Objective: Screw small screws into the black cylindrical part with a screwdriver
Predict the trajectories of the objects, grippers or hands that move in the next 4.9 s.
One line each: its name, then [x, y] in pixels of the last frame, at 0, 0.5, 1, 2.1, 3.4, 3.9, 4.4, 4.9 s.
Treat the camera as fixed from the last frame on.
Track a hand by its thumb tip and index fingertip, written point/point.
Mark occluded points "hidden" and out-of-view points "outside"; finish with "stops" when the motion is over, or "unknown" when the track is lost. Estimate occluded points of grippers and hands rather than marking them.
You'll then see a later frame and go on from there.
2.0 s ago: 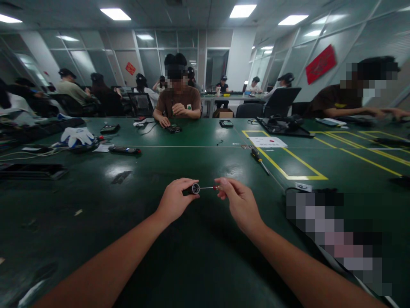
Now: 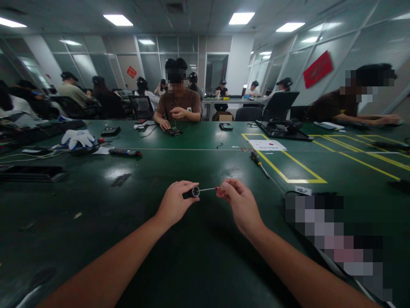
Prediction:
right hand: [222, 181]/[220, 183] [228, 176]/[227, 182] [221, 180]/[219, 182] [216, 185]/[212, 185] [219, 182]/[214, 183] [220, 181]/[219, 182] [227, 177]/[224, 185] [223, 179]/[220, 182]

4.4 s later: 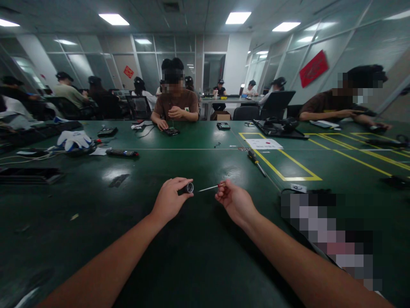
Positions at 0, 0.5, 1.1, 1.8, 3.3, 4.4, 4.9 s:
right hand: [224, 176]/[222, 184] [220, 178]/[217, 181] [217, 181]/[212, 185] [226, 174]/[225, 181] [217, 182]/[215, 183] [219, 179]/[216, 181] [218, 180]/[213, 185]

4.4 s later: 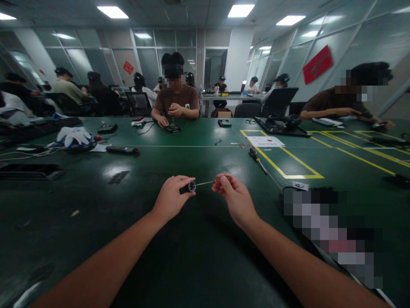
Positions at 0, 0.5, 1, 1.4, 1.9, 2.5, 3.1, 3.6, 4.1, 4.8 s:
right hand: [220, 176]/[217, 177] [219, 177]/[214, 182] [218, 177]/[215, 180] [226, 171]/[225, 177] [220, 175]/[217, 178] [218, 176]/[216, 180] [223, 173]/[219, 178] [217, 177]/[213, 178] [218, 177]/[214, 178] [217, 178]/[209, 183]

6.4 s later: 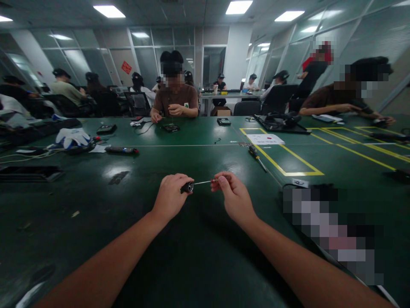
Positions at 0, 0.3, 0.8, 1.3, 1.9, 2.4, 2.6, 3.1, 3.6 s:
small screwdriver with clear and red handle: [212, 181] [210, 183] [212, 183] [208, 185] [210, 183] [213, 181] [208, 184] [224, 170] [224, 171]
small round metal insert: hidden hidden hidden hidden hidden [190, 186] [202, 193] [202, 193] hidden
left hand: [189, 189]/[194, 182] [188, 190]/[194, 184] [189, 191]/[193, 183] [189, 188]/[191, 182] [189, 190]/[191, 182] [188, 191]/[190, 182] [188, 191]/[190, 181] [192, 197]/[200, 186] [203, 193]/[201, 192]
right hand: [219, 176]/[215, 178] [215, 180]/[211, 180] [218, 180]/[213, 179] [213, 182]/[209, 181] [215, 179]/[212, 180] [219, 175]/[216, 178] [215, 180]/[211, 181] [226, 171]/[226, 167] [225, 173]/[225, 169]

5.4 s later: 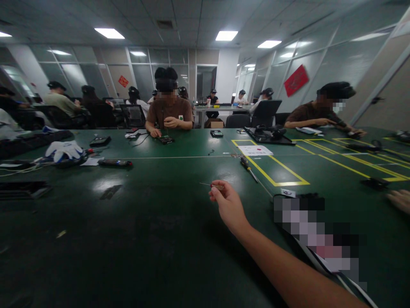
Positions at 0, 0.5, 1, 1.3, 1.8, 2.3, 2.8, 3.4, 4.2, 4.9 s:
small screwdriver with clear and red handle: [212, 186] [211, 188] [212, 211] [207, 207] [214, 204] [209, 196] [207, 197] [206, 198] [204, 203] [208, 195]
black cylindrical part with silver rim: hidden hidden [64, 186] [168, 186] [187, 202] [186, 201] [186, 201] [187, 202] [185, 202] [184, 200]
right hand: [212, 187]/[212, 184] [211, 188]/[211, 184] [204, 194]/[212, 203] [202, 195]/[207, 202] [214, 187]/[211, 195] [216, 195]/[213, 188] [211, 196]/[208, 192] [210, 197]/[207, 192] [209, 197]/[203, 199] [219, 182]/[214, 188]

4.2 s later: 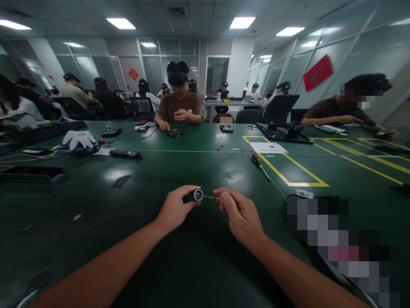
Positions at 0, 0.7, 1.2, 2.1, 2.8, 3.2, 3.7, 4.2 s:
small screwdriver with clear and red handle: [216, 198] [220, 191] [218, 190] [218, 192] [215, 190] [216, 194] [212, 192] [217, 189]
right hand: [222, 193]/[214, 194] [232, 177]/[226, 184] [224, 188]/[218, 186] [229, 179]/[224, 187] [219, 189]/[217, 186] [222, 185]/[218, 187] [222, 184]/[218, 190] [224, 184]/[221, 186]

